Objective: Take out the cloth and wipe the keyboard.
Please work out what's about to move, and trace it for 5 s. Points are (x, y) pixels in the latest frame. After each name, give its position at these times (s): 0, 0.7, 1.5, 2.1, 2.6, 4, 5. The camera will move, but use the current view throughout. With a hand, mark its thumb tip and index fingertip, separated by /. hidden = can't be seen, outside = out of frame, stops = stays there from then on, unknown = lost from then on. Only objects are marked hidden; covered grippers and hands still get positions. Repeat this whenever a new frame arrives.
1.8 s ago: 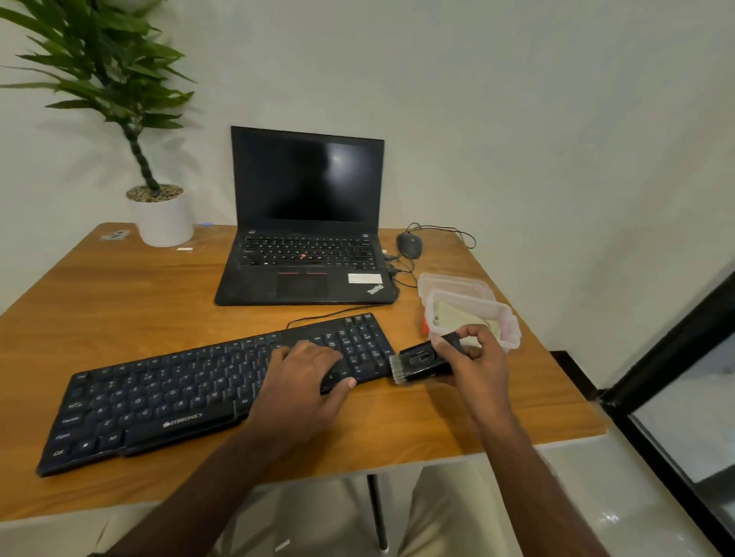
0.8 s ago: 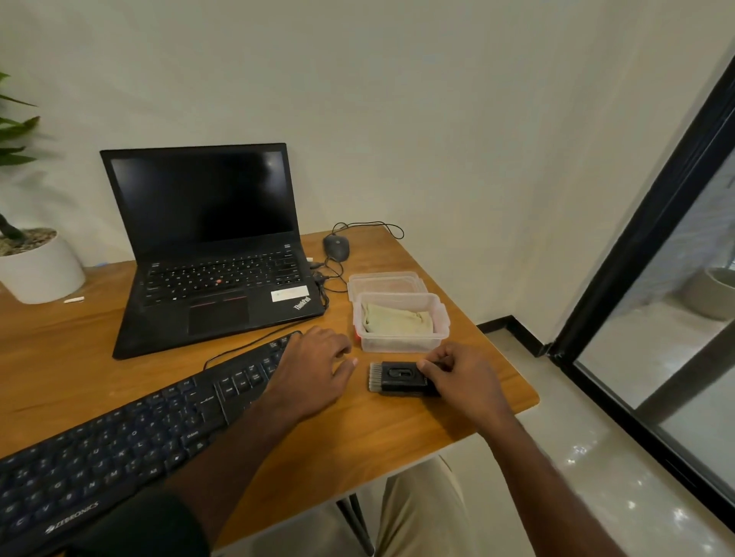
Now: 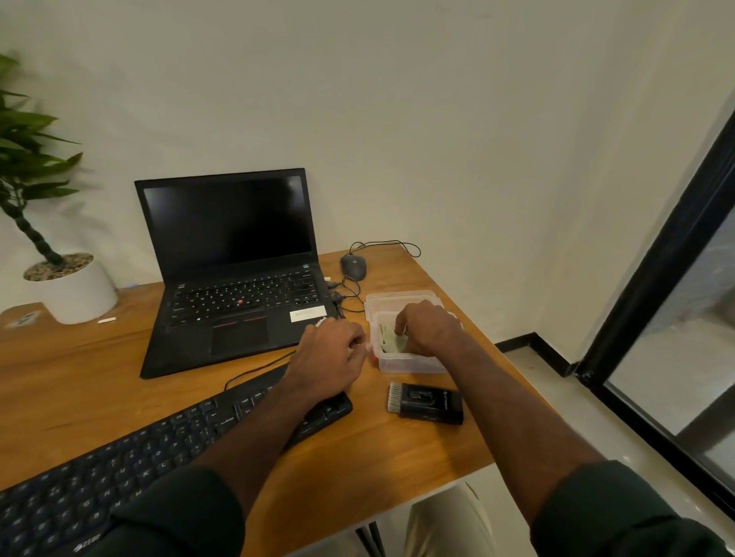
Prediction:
pale beige cloth: (393, 333) (328, 349) (259, 394) (61, 477) outside (99, 445) (192, 419)
left hand: (371, 339)/(368, 338) (319, 312)/(334, 326) (136, 450)/(126, 425) outside outside outside outside
right hand: (405, 345)/(399, 329) (360, 322)/(338, 322) (267, 369)/(266, 357) (96, 461)/(63, 447) (0, 499)/outside (121, 440)/(93, 431) (217, 418)/(188, 408)

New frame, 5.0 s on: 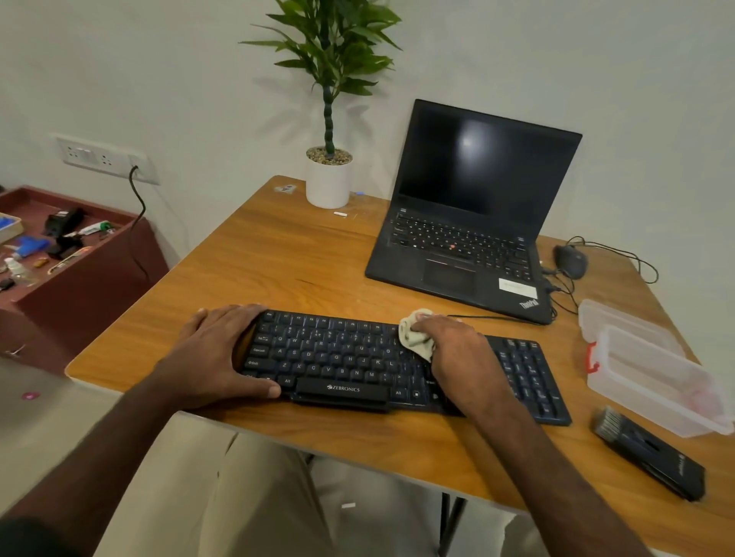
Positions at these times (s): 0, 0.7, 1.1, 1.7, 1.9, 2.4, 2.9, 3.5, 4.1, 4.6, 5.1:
pale beige cloth: (417, 333) (513, 327) (453, 341) (468, 330) (467, 341) (460, 339) (545, 345) (524, 322) (384, 328) (300, 334) (301, 328)
left hand: (277, 390)/(267, 303) (291, 385)/(275, 300) (456, 425)/(430, 319) (453, 424)/(431, 318) (451, 423)/(430, 319) (454, 425)/(431, 320) (453, 425)/(429, 319) (474, 421)/(441, 318) (287, 405)/(281, 309) (286, 399)/(285, 309) (290, 398)/(285, 309)
right hand: (436, 344)/(413, 322) (526, 327)/(516, 306) (463, 344)/(446, 315) (482, 335)/(467, 309) (476, 354)/(460, 323) (465, 350)/(448, 321) (555, 355)/(547, 329) (534, 335)/(538, 303) (387, 311)/(385, 292) (300, 351)/(280, 327) (320, 334)/(304, 311)

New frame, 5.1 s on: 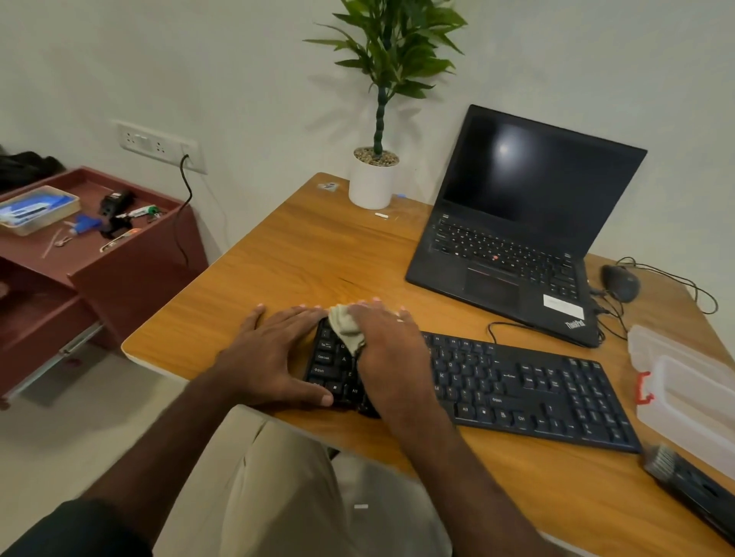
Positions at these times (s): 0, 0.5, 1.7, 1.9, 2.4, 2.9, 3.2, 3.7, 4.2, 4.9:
pale beige cloth: (346, 327) (430, 347) (408, 333) (398, 302) (396, 347) (379, 338) (406, 347) (482, 359) (590, 347) (562, 356)
left hand: (332, 397)/(328, 307) (331, 397)/(329, 305) (334, 398)/(330, 305) (334, 397)/(331, 306) (333, 398)/(330, 306) (334, 396)/(330, 305) (333, 397)/(330, 306) (333, 397)/(329, 305) (367, 382)/(349, 293) (543, 416)/(512, 356)
right hand: (365, 336)/(349, 311) (441, 364)/(419, 331) (416, 319)/(426, 299) (398, 309)/(395, 284) (406, 357)/(386, 339) (385, 344)/(378, 328) (412, 361)/(401, 346) (498, 369)/(476, 344) (603, 345)/(599, 322) (575, 341)/(590, 327)

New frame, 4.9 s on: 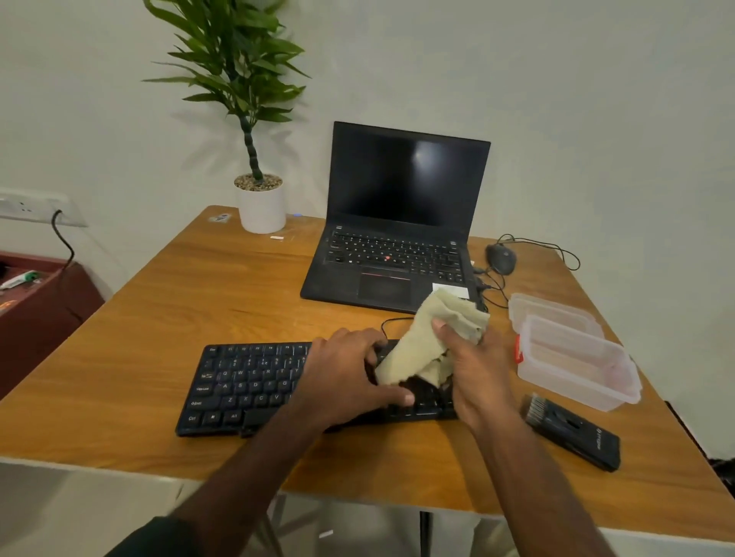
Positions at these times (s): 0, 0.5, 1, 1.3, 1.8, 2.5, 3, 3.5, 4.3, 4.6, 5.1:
pale beige cloth: (428, 339) (417, 355) (438, 338) (443, 351) (460, 352) (452, 357) (449, 365) (397, 352) (208, 354) (215, 373) (239, 354)
left hand: (418, 399)/(393, 349) (396, 431)/(366, 331) (393, 431)/(364, 328) (389, 427)/(358, 327) (379, 431)/(351, 328) (376, 429)/(349, 328) (377, 429)/(349, 327) (386, 428)/(356, 328) (193, 440)/(196, 339) (197, 435)/(197, 338) (202, 430)/(198, 336)
right hand: (435, 322)/(445, 306) (432, 370)/(408, 363) (439, 346)/(425, 316) (459, 367)/(436, 334) (477, 366)/(459, 334) (466, 370)/(453, 334) (461, 381)/(446, 347) (405, 361)/(403, 326) (224, 362)/(199, 332) (205, 406)/(186, 380) (264, 352)/(241, 325)

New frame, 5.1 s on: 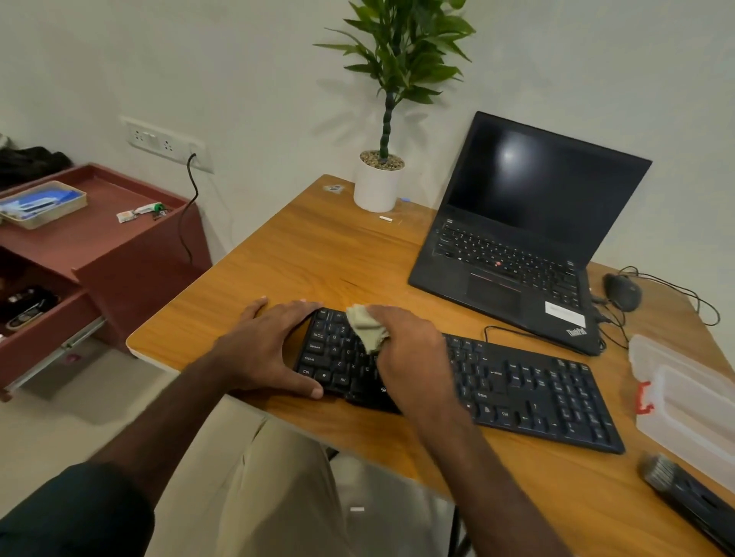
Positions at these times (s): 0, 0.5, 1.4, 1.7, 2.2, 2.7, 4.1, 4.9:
pale beige cloth: (366, 327) (382, 348) (458, 365) (410, 340) (421, 358) (437, 356) (491, 375) (570, 384)
left hand: (321, 389)/(321, 299) (321, 390)/(321, 298) (323, 389)/(323, 299) (321, 390)/(323, 299) (321, 390)/(323, 298) (321, 391)/(323, 298) (477, 438)/(457, 328) (455, 430)/(440, 323)
right hand: (391, 332)/(372, 300) (399, 365)/(368, 328) (470, 382)/(452, 344) (430, 350)/(416, 317) (442, 376)/(412, 337) (452, 372)/(432, 330) (484, 395)/(475, 350) (579, 402)/(571, 367)

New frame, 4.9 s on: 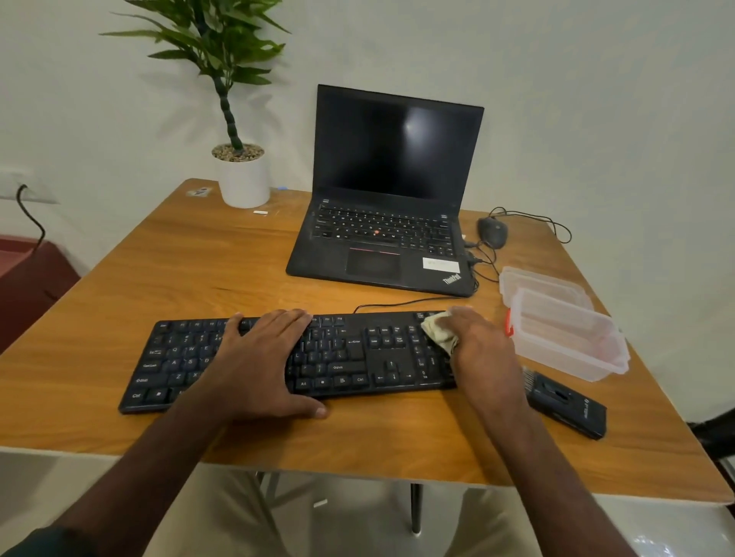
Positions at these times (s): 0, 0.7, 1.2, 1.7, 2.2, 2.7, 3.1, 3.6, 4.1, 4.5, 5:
pale beige cloth: (439, 330) (443, 317) (466, 304) (460, 327) (480, 365) (409, 328) (301, 339) (197, 362) (240, 347) (243, 364) (262, 341)
left hand: (332, 407)/(312, 306) (379, 395)/(347, 304) (378, 396)/(348, 304) (379, 395)/(349, 306) (380, 395)/(349, 305) (378, 384)/(343, 294) (200, 420)/(193, 316) (189, 411)/(183, 317) (198, 417)/(190, 316) stops
right hand: (448, 344)/(438, 314) (461, 330)/(436, 299) (474, 311)/(470, 290) (472, 341)/(455, 310) (486, 376)/(467, 361) (427, 338)/(421, 290) (313, 322)/(306, 310) (180, 397)/(160, 357) (258, 354)/(237, 329) (248, 385)/(228, 361) (264, 358)/(253, 330)

